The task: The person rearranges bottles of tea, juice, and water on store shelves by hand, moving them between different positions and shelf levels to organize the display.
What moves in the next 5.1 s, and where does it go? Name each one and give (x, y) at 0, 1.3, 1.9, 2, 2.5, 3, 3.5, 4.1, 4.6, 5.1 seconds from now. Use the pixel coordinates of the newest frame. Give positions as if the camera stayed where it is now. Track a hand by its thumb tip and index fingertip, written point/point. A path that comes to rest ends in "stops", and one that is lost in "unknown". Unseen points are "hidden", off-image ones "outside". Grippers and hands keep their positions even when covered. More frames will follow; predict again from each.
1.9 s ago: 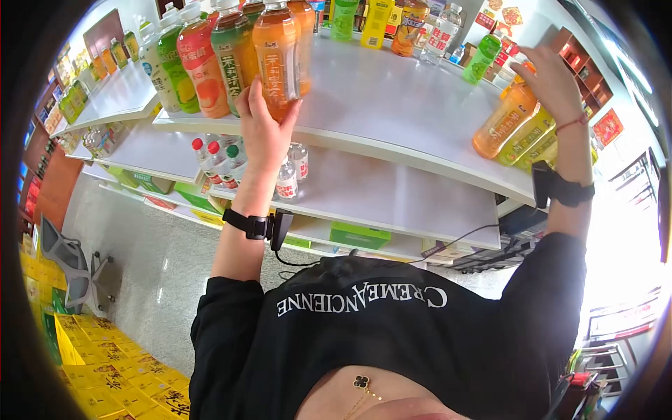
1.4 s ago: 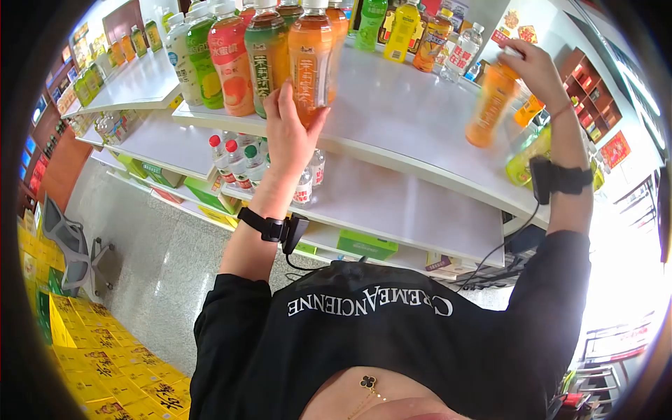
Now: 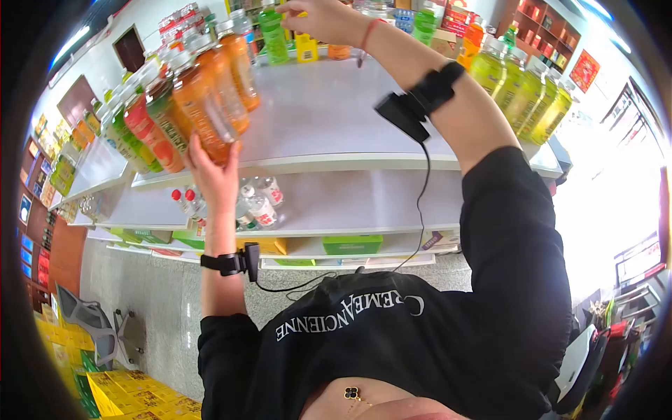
yellow-green tea bottle: (486, 69) (428, 77) (248, 97) (249, 99) (247, 90) (245, 77) (242, 96) stops
yellow-green tea bottle: (506, 82) (506, 82) (486, 93) (469, 82) (279, 62) (258, 50) (262, 76) stops
yellow-green tea bottle: (523, 99) (523, 99) (523, 99) (523, 99) (523, 99) (523, 99) (523, 99) (515, 101) (318, 56) (272, 39)
left hand: (233, 144)/(194, 132) (455, 67)/(418, 34) (259, 75)/(215, 57) (261, 77)/(214, 59) (260, 87)/(209, 58) (260, 88)/(210, 65) (265, 129)/(232, 105) (277, 150)/(272, 156) (272, 155)/(266, 161) (270, 157)/(265, 162)
right hand: (278, 27)/(277, 12) (517, 57)/(514, 42) (498, 43)/(495, 29) (479, 31)/(476, 18) (266, 18)/(274, 3) (242, 30)/(246, 17) (445, 26)/(441, 7) (520, 58)/(523, 52) (313, 7)/outside (256, 23)/(271, 13)

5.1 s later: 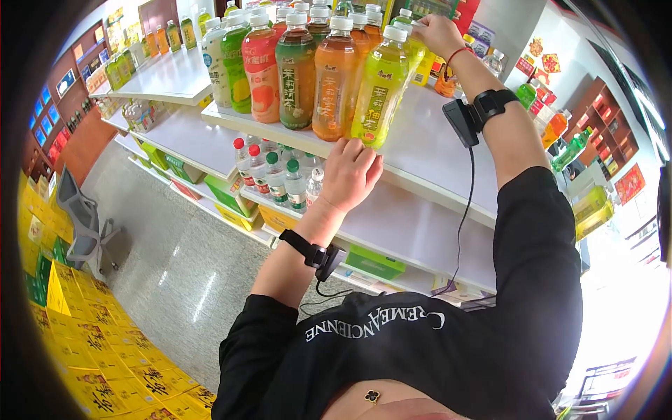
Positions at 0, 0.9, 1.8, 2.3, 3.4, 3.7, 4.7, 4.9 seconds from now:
yellow-green tea bottle: (413, 52) (411, 73) (411, 73) (411, 73) (411, 73) (411, 73) hidden hidden
yellow-green tea bottle: (590, 204) (590, 204) (589, 202) (530, 156) (425, 101) (424, 98) (402, 119) (402, 119)
yellow-green tea bottle: (595, 219) (595, 219) (593, 219) (593, 222) (448, 91) (438, 73) (448, 130) (448, 130)
left hand: (377, 158)/(372, 160) (394, 159)/(387, 162) (590, 220)/(582, 194) (540, 175)/(529, 139) (429, 149)/(403, 98) (426, 150)/(406, 106) (333, 326)/(314, 312) (307, 359)/(290, 353)
right hand: (405, 29)/(417, 27) (618, 187)/(621, 178) (612, 196)/(616, 190) (615, 201)/(618, 196) (445, 49)/(451, 41) (435, 46)/(433, 38) (483, 300)/(480, 298) (483, 332)/(480, 335)

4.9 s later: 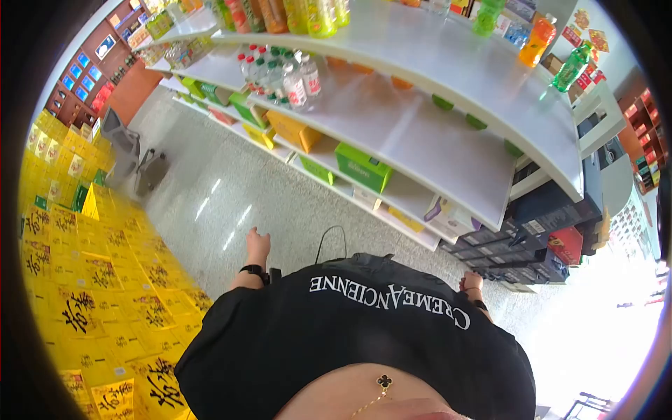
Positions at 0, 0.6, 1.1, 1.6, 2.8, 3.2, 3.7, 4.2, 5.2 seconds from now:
left hand: (266, 235)/(254, 228) (279, 281)/(267, 272) (329, 342)/(313, 336) (343, 398)/(322, 397) outside outside (547, 407)/(538, 416) (571, 380)/(565, 386) (609, 280)/(608, 281)
right hand: (465, 270)/(462, 274) (479, 321)/(477, 323) (510, 321)/(510, 324) (478, 294)/(475, 294) (541, 337)/(536, 334) (560, 334)/(556, 333) (592, 307)/(588, 307) (609, 283)/(607, 282) (618, 210)/(616, 209)

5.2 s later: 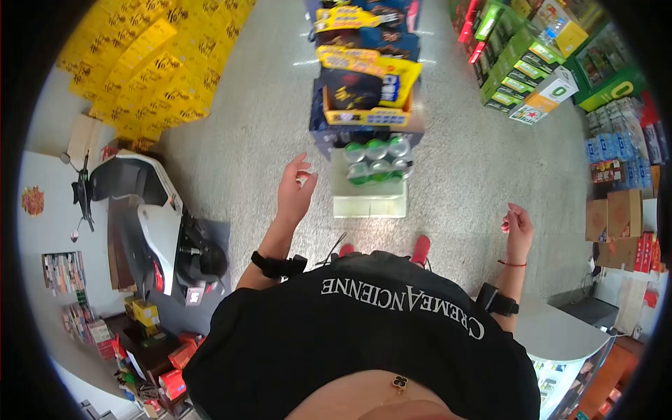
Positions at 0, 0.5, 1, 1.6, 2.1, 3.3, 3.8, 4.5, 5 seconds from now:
left hand: (314, 177)/(303, 155) (477, 121)/(469, 97) (476, 46)/(465, 30) outside outside outside outside stops
right hand: (510, 212)/(508, 206) (575, 184)/(572, 180) (563, 98)/(560, 96) (552, 46)/(549, 45) outside outside outside outside outside

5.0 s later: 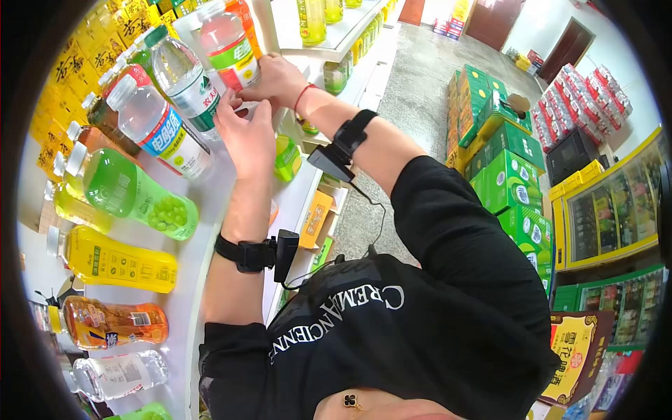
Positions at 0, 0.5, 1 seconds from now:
clear bottle with red and green label: (230, 50) (266, 41) (261, 35)
right hand: (240, 98)/(259, 74) (267, 78)/(291, 56) (263, 82)/(286, 57)

